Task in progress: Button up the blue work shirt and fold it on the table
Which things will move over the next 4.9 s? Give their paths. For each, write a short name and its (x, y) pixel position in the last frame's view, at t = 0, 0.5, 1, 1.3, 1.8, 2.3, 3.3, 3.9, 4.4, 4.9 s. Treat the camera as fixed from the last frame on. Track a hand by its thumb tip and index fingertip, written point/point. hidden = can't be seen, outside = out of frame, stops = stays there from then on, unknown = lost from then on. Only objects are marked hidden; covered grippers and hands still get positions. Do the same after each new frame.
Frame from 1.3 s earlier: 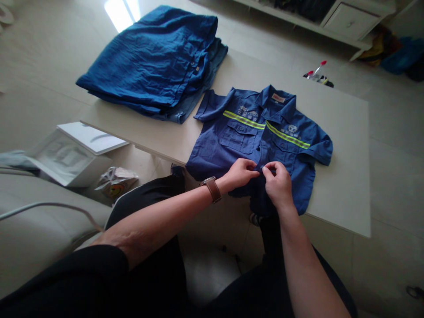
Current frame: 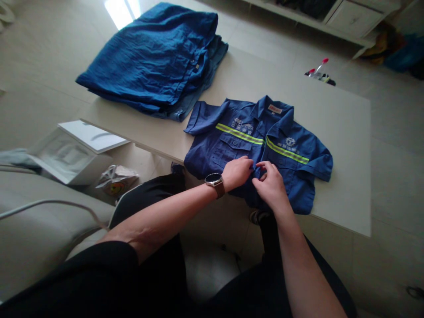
blue work shirt with yellow reflective stripe: (258, 165) (259, 165) (258, 166) (258, 166) (259, 168) (258, 168) (257, 168) (256, 169) (255, 176) (255, 180)
left hand: (251, 170)/(252, 170) (251, 167)/(256, 167) (251, 167)/(257, 168) (252, 167)/(257, 167) (258, 170)/(259, 171) (257, 167)/(258, 166) (257, 173)/(250, 175) (251, 173)/(253, 173) (249, 189)/(250, 190) (249, 181)/(250, 182)
right hand: (256, 179)/(255, 167) (255, 178)/(257, 162) (253, 174)/(256, 160) (260, 169)/(257, 162) (260, 172)/(259, 163) (261, 168)/(261, 169) (261, 169)/(263, 172) (257, 167)/(262, 172) (257, 165)/(269, 165) (262, 176)/(270, 162)

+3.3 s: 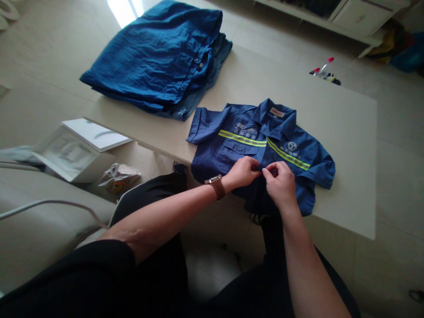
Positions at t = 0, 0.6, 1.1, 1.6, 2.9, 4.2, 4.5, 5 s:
blue work shirt with yellow reflective stripe: (261, 169) (260, 169) (258, 177) (258, 180) (260, 182) stops
left hand: (261, 173)/(254, 175) (255, 173)/(256, 174) (252, 189)/(253, 190) (252, 182)/(253, 182) (256, 168)/(263, 168) (255, 170)/(264, 166) (255, 170)/(261, 165) (265, 168)/(257, 162)
right hand: (265, 169)/(267, 173) (261, 167)/(266, 173) (261, 165)/(273, 166) (265, 176)/(274, 163) (265, 173)/(267, 159) (266, 169)/(269, 165) (266, 169)/(269, 163) (266, 171)/(266, 162)

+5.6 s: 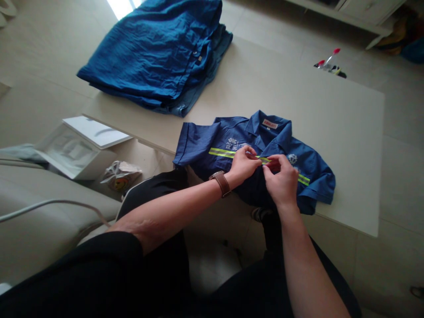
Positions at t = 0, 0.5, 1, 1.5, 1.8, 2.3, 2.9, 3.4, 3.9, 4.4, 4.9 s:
blue work shirt with yellow reflective stripe: (258, 180) (259, 180) (258, 180) (260, 181) (261, 182) (253, 180) (261, 158) (272, 146) (270, 121) (278, 114) (279, 112)
left hand: (259, 164)/(256, 156) (266, 162)/(260, 169) (262, 163)/(257, 171) (262, 171)/(257, 172) (256, 171)/(259, 172) (252, 166)/(256, 154) (239, 183)/(253, 159) (229, 174)/(239, 158) (231, 167)/(241, 149) (231, 160)/(236, 148) (236, 172)/(252, 158)
right hand: (265, 166)/(266, 161) (268, 165)/(272, 161) (266, 164)/(270, 160) (267, 163)/(275, 159) (267, 163)/(277, 160) (255, 175)/(262, 165) (269, 150)/(279, 141) (268, 166)/(274, 156) (267, 134)/(274, 126) (269, 167)/(264, 164) (260, 173)/(259, 162)

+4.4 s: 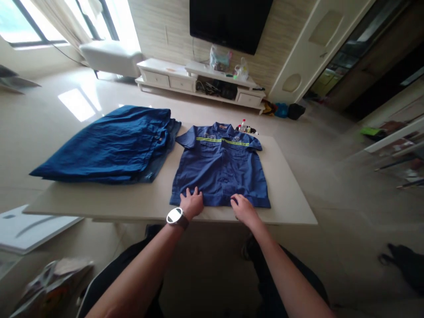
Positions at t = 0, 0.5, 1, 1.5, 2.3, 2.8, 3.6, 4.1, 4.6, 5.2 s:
blue work shirt with yellow reflective stripe: (222, 163) (222, 162) (222, 162) (222, 162) (222, 162) (222, 162) (222, 162) (222, 162) (222, 162) (222, 178)
left hand: (202, 205)/(203, 194) (209, 214)/(218, 197) (210, 216)/(217, 198) (210, 216)/(218, 198) (211, 215)/(218, 198) (212, 215)/(218, 198) (212, 215)/(218, 198) (212, 215)/(218, 198) (213, 212)/(217, 201) (211, 211)/(214, 202)
right hand: (231, 200)/(228, 199) (227, 207)/(224, 199) (227, 208)/(225, 201) stops

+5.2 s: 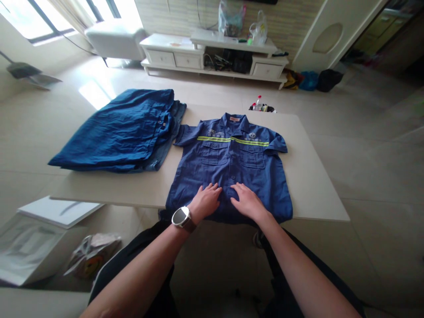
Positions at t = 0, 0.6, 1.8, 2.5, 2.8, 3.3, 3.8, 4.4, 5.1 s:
blue work shirt with yellow reflective stripe: (231, 165) (226, 174) (224, 192) stops
left hand: (218, 201)/(222, 192) (217, 198)/(222, 189) (217, 203)/(225, 195) (218, 203)/(225, 195) (218, 203)/(225, 195) (176, 170)/(166, 167) (180, 171)/(180, 167) (199, 196)/(197, 175) (180, 191)/(171, 190)
right hand: (232, 198)/(231, 186) (243, 198)/(240, 185) (271, 179)/(275, 175) (260, 186)/(255, 169) (252, 195)/(244, 178) (251, 196)/(245, 183) (250, 196)/(246, 183) (250, 196)/(245, 184) (271, 188)/(276, 185)

